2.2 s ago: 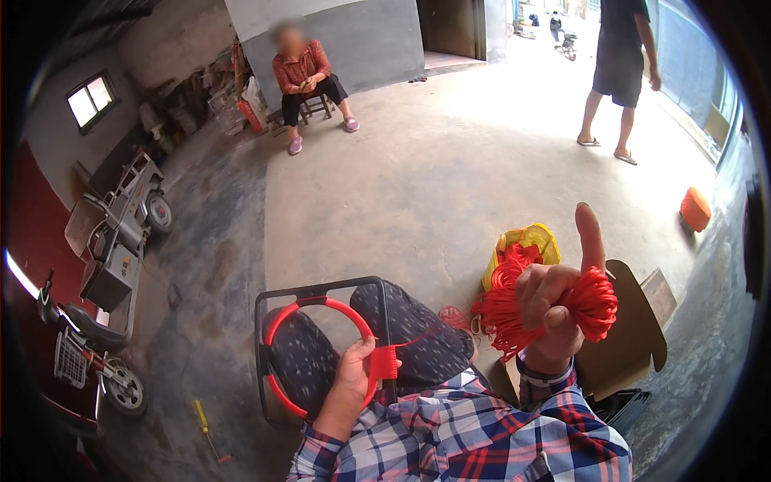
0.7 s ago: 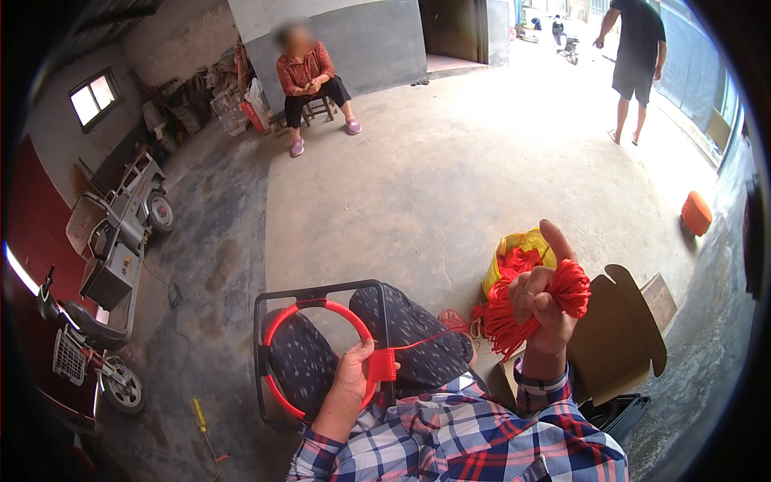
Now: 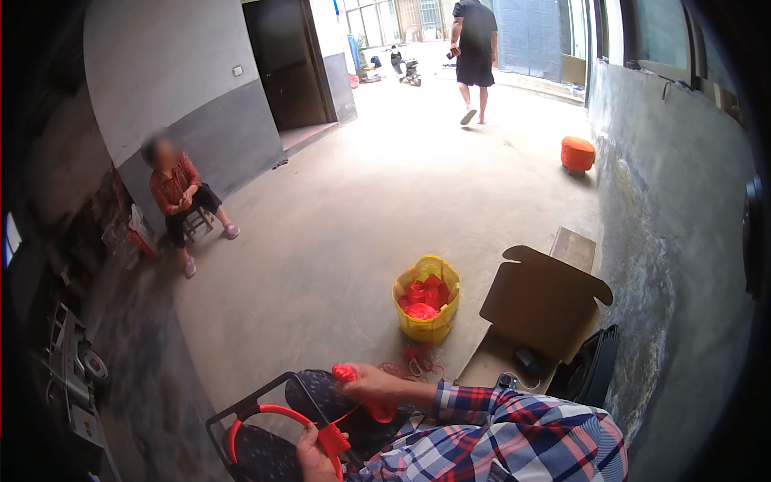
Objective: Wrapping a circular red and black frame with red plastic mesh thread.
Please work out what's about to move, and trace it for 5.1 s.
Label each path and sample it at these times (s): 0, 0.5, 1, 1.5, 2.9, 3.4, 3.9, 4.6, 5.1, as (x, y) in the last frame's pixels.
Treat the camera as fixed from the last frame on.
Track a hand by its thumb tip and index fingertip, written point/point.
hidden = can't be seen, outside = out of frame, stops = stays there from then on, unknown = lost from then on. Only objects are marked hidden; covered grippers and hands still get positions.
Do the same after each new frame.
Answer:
bundle of red plastic thread: (364, 390) (357, 397) (358, 397) (360, 395) (427, 351) (419, 336) (300, 398) (300, 426) (300, 425)
left hand: (307, 424)/(321, 423) (305, 423)/(320, 423) (308, 423)/(324, 423) (312, 422)/(316, 419) (309, 419)/(318, 416) (304, 420)/(322, 416) (310, 437)/(299, 419) (330, 435)/(326, 420) (331, 436)/(327, 419)
right hand: (338, 388)/(333, 380) (334, 398)/(332, 393) (335, 398)/(335, 395) (339, 395)/(340, 391) (404, 334)/(407, 335) (411, 329)/(407, 318) (312, 401)/(296, 383) (347, 426)/(345, 409) (348, 424)/(345, 410)

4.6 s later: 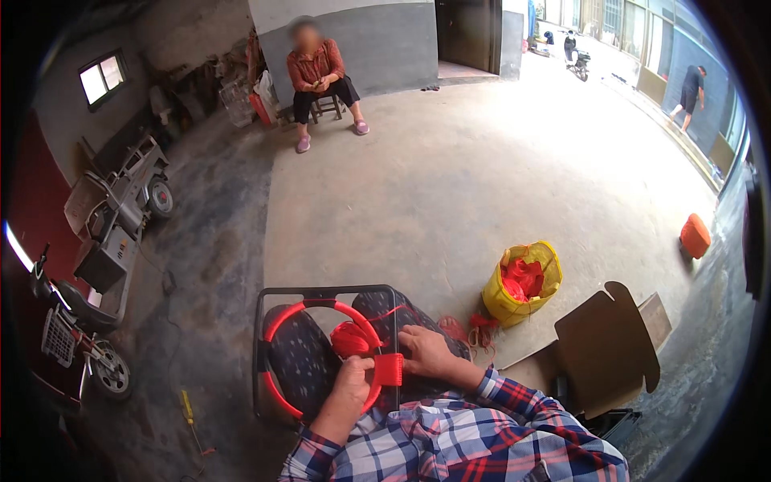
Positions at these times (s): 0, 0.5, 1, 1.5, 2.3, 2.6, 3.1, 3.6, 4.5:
bundle of red plastic thread: (353, 339) (353, 338) (354, 339) (354, 339) (423, 323) (561, 302) (438, 346) (508, 304) (429, 277)
left hand: (373, 361)/(379, 345) (374, 362)/(379, 344) (373, 361)/(379, 345) (374, 361)/(382, 344) (369, 361)/(373, 344) (366, 351)/(372, 334) (377, 361)/(379, 349) (372, 349)/(376, 336) (356, 341)/(377, 343)
right hand: (397, 362)/(405, 344) (399, 360)/(404, 346) (399, 360)/(403, 345) (400, 360)/(403, 345) (460, 314)/(447, 312) (573, 254)/(557, 255) (421, 352)/(416, 339) (505, 282)/(500, 281) (404, 287)/(398, 268)

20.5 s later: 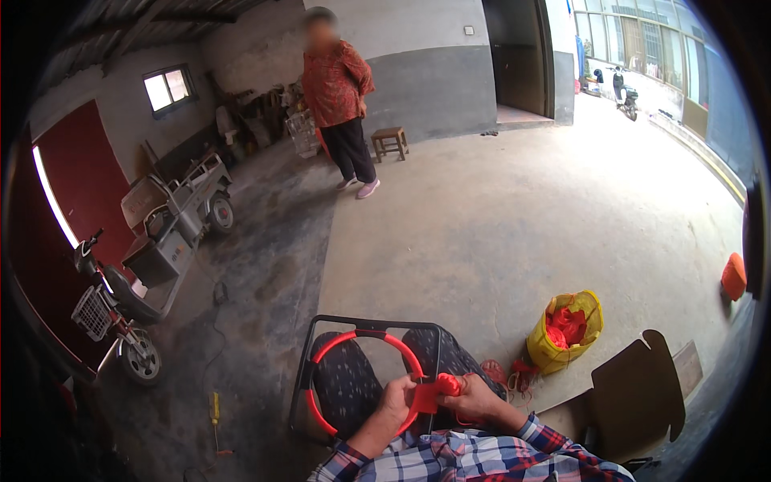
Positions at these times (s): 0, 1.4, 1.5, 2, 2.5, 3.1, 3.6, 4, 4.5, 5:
left hand: (413, 382)/(425, 374) (407, 384)/(416, 375) (407, 383)/(418, 375) (411, 384)/(421, 375) (412, 385)/(425, 375) (375, 336)/(379, 326) (243, 105)/(228, 65) (218, 113)/(212, 84) (194, 130)/(190, 117) (270, 183)/(264, 148)
right hand: (439, 401)/(439, 394) (436, 399)/(440, 394) (436, 400)/(440, 395) (438, 398)/(443, 393) (431, 391)/(438, 389) (428, 384)/(428, 385) stops

